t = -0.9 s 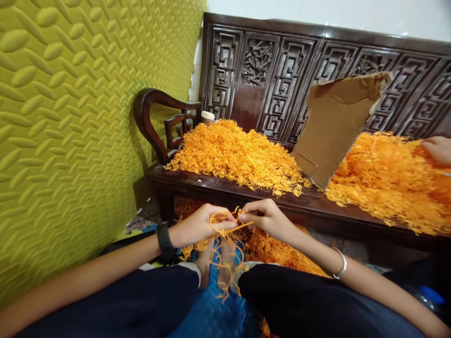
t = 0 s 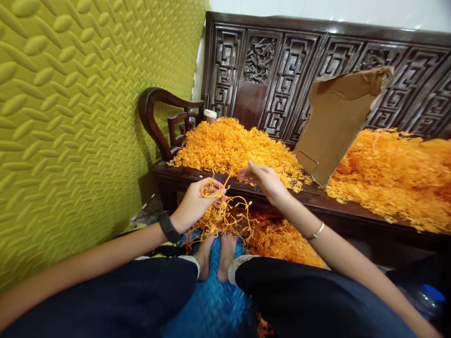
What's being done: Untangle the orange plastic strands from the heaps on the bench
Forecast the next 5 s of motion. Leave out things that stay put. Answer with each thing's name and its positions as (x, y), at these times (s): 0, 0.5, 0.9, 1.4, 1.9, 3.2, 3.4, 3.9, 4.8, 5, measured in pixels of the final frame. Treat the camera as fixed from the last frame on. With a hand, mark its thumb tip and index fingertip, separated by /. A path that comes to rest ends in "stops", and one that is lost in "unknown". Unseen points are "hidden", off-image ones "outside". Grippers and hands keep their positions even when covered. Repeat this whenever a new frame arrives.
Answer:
tangled bunch of orange plastic strands: (221, 208) (213, 204) (216, 220) (220, 230) (223, 214) (212, 224) (210, 222) (213, 219) (217, 215) (220, 220)
left hand: (229, 194)/(223, 191) (224, 190)/(221, 187) (206, 190)/(206, 159) (234, 212)/(234, 197) (230, 197)/(226, 207) (223, 194)/(223, 199) (223, 198)/(224, 196) (225, 205)/(224, 207) (230, 211)/(226, 204) (233, 207)/(233, 206)
right hand: (250, 164)/(242, 174) (230, 209)/(223, 203) (233, 198)/(236, 201) (228, 205)/(229, 207) (229, 191)/(234, 191) (212, 216)/(215, 207) (223, 211)/(218, 207) (232, 196)/(223, 197) (227, 200)/(232, 198) (225, 196)/(232, 195)

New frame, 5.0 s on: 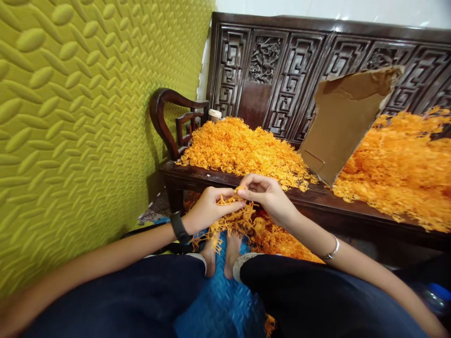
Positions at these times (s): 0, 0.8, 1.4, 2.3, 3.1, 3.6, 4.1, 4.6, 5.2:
tangled bunch of orange plastic strands: (233, 216) (230, 204) (216, 214) (231, 219) (238, 213) (251, 221) (227, 207) stops
left hand: (245, 203)/(244, 203) (240, 173)/(238, 176) (229, 201)/(225, 204) (245, 202)/(243, 215) (252, 184)/(243, 204) (256, 183)/(246, 205) (230, 183)/(232, 189) (227, 187)/(227, 193) (241, 208)/(220, 197)
right hand: (239, 193)/(244, 192) (237, 154)/(243, 158) (273, 143)/(281, 142) (248, 195)/(248, 197) (265, 166)/(268, 170) (330, 128)/(340, 129) (257, 155)/(255, 153) (242, 200)/(238, 189) (243, 203)/(241, 194)

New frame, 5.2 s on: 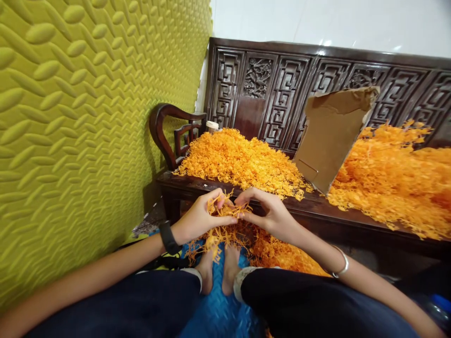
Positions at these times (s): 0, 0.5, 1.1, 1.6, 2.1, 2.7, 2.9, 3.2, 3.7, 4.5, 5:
tangled bunch of orange plastic strands: (221, 221) (218, 227) (218, 223) (213, 231) (219, 226) (218, 225) (214, 224) (213, 224) (205, 222) (219, 227) (222, 224)
left hand: (238, 219)/(217, 209) (239, 223)/(236, 212) (238, 215)/(233, 218) (239, 217)/(233, 221) (239, 225)/(231, 227) (240, 213)/(237, 212) (234, 206)/(231, 205) (234, 217)/(230, 211) (229, 207)/(226, 214) (247, 191)/(247, 203) (242, 191)/(253, 190)
right hand: (240, 215)/(238, 206) (245, 210)/(247, 214) (248, 200)/(252, 203) (236, 219)/(240, 213) (272, 189)/(274, 192) (269, 167)/(268, 161) (246, 179)/(247, 198) (231, 208)/(230, 203) (238, 200)/(243, 199) (299, 162)/(306, 165) (275, 156)/(275, 151)

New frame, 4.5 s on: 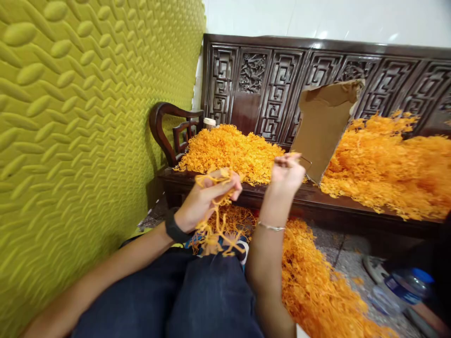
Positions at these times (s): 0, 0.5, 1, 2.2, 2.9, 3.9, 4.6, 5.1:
tangled bunch of orange plastic strands: (216, 207) (218, 205) (220, 206) (220, 212) (231, 233) (227, 223) (222, 218) (223, 217)
left hand: (237, 176)/(238, 187) (234, 177)/(244, 177) (225, 171)/(238, 162) (237, 188)/(247, 189) (261, 230)/(255, 237) (253, 206)/(255, 214) (245, 197)/(228, 207) (250, 195)/(234, 208)
right hand: (288, 153)/(293, 156) (268, 149)/(268, 145) (237, 209)/(246, 200) (254, 198)/(252, 199) (266, 242)/(271, 251) (259, 225)/(256, 225) (242, 219)/(244, 220) (242, 216)/(247, 220)

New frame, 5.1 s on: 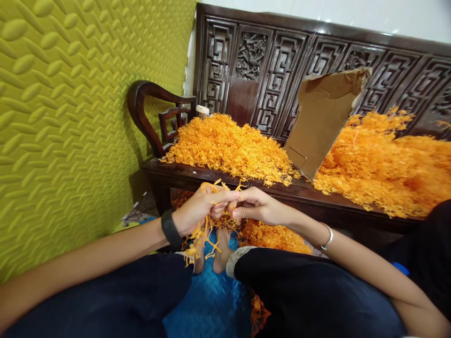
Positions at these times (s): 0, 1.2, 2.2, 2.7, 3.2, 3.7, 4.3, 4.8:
tangled bunch of orange plastic strands: (209, 218) (192, 212) (196, 215) (208, 231) (225, 234) (205, 214) stops
left hand: (241, 194)/(222, 208) (214, 187)/(215, 189) (217, 183)/(218, 193) (239, 211)/(224, 219) (261, 230)/(245, 236) (224, 181)/(231, 190) (216, 175)/(236, 171) (221, 178)/(234, 174)
right hand: (231, 217)/(236, 221) (226, 209)/(220, 189) (234, 199)/(231, 190) (247, 226)/(249, 222) (273, 239)/(275, 238) (272, 165)/(271, 158) (240, 188)/(232, 189) (219, 194)/(220, 192)

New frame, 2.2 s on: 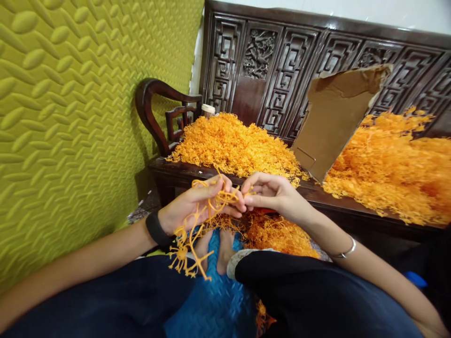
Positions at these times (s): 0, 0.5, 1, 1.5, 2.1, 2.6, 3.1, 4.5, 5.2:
tangled bunch of orange plastic strands: (206, 218) (218, 234) (236, 238) (215, 216) (209, 215) (211, 213) (218, 205) (229, 204) (231, 199)
left hand: (229, 185)/(230, 195) (251, 214)/(235, 222) (275, 236)/(257, 241) (234, 182)/(241, 192) (226, 176)/(246, 172) (231, 179)/(243, 175) (242, 188)/(239, 196) (233, 178)/(247, 175) (241, 184)/(236, 186)
right hand: (246, 201)/(242, 192) (259, 231)/(260, 226) (287, 246)/(288, 244) (281, 165)/(280, 159) (252, 190)/(243, 191) (228, 195)/(229, 193) (244, 189)/(248, 191) (275, 161)/(277, 156) (244, 193)/(240, 190)

